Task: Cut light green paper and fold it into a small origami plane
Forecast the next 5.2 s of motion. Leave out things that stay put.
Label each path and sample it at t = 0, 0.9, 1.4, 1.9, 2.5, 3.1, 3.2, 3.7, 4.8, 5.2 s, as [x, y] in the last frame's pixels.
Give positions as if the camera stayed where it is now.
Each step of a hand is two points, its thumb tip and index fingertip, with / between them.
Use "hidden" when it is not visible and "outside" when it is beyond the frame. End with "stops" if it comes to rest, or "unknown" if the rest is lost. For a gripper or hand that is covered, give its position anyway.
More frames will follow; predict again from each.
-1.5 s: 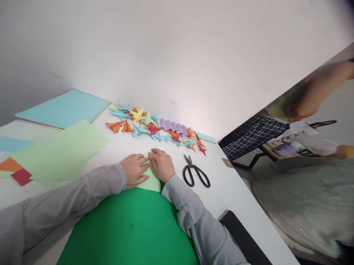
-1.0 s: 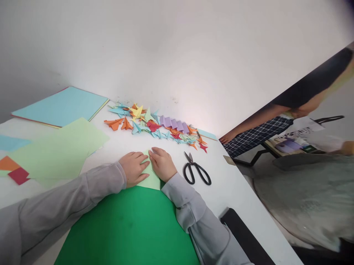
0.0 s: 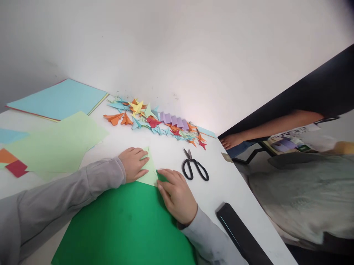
light green folded paper plane: [149, 170] [145, 163] [146, 165] stops
left hand: [147, 170]/[148, 159] [139, 150]/[138, 148] [144, 152]/[145, 146] [146, 158]/[152, 150] [144, 158]/[149, 151] [138, 154]/[147, 149] [138, 153]/[147, 149] [145, 156]/[150, 151] [143, 157]/[149, 156] [143, 158]/[150, 156]
right hand: [160, 184]/[156, 186] [149, 148]/[145, 148] [145, 151]/[143, 149] [151, 148]/[145, 146] [150, 149]/[147, 143] [152, 148]/[148, 143] [152, 149]/[148, 143] [153, 147]/[148, 143] [150, 148]/[148, 143] [149, 149]/[147, 141]

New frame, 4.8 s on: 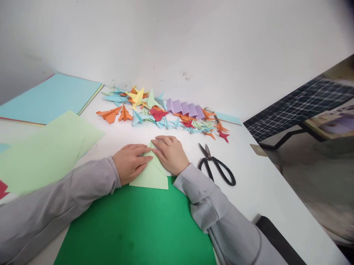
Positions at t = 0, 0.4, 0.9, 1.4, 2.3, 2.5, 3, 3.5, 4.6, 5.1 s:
left hand: [145, 162]/[153, 159] [145, 164]/[154, 159] [146, 158]/[154, 155] [146, 158]/[151, 158] [144, 156]/[148, 156] [143, 156]/[147, 157] [144, 157]/[146, 158] [144, 156]/[149, 155] [144, 157]/[151, 150] [143, 157]/[151, 150]

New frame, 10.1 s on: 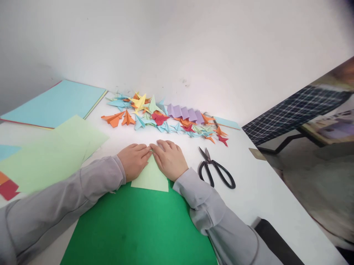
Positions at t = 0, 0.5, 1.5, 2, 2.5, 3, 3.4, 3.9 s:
right hand: [153, 153]/[150, 144] [154, 153]/[150, 145] [154, 153]/[151, 145] [155, 152]/[151, 145] [158, 155]/[157, 149] [161, 163]/[157, 154] [162, 159]/[157, 154] [157, 160]/[154, 156]

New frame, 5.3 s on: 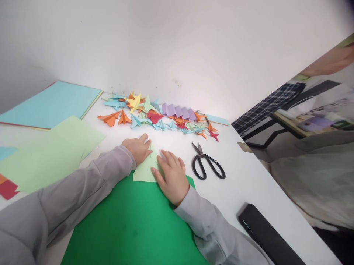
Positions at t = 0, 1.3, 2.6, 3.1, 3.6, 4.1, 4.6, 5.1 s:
light green folded paper plane: [147, 166] [147, 165] [148, 175] [149, 176] [149, 177] [149, 174] [149, 171] [149, 168]
left hand: [152, 150]/[149, 142] [145, 142]/[149, 136] [158, 139]/[150, 144] [158, 145]/[145, 149] [156, 133]/[146, 148] [159, 141]/[146, 148] [160, 149]/[147, 149] [160, 147]/[146, 149]
right hand: [153, 168]/[155, 158] [149, 150]/[153, 153] [144, 153]/[158, 161] [144, 153]/[159, 161] [144, 153]/[158, 162] [142, 156]/[148, 161] [142, 159]/[144, 159] [147, 150]/[153, 161]

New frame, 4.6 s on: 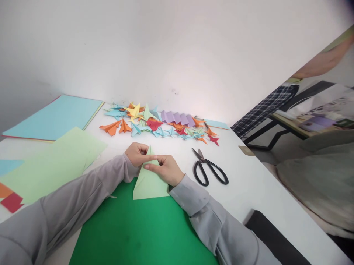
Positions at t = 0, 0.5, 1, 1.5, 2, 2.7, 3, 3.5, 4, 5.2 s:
light green folded paper plane: [151, 179] [151, 176] [153, 172] [152, 173] [156, 168] [159, 162] [161, 158] [153, 151] [153, 147] [158, 145]
left hand: [161, 156]/[149, 157] [161, 155]/[147, 157] [160, 153]/[148, 157] [159, 154]/[148, 158] [155, 163]/[153, 156] [156, 161]/[152, 156] [156, 154]/[150, 153] [155, 158]/[156, 151] [155, 154]/[154, 147] [157, 150]/[153, 151]
right hand: [144, 167]/[146, 167] [148, 158]/[154, 169] [151, 157]/[154, 166] [149, 162]/[151, 164] [155, 153]/[155, 161] [162, 147]/[162, 152] [166, 143]/[165, 147] [158, 157]/[149, 155] [156, 156]/[153, 148] [160, 147]/[160, 154]

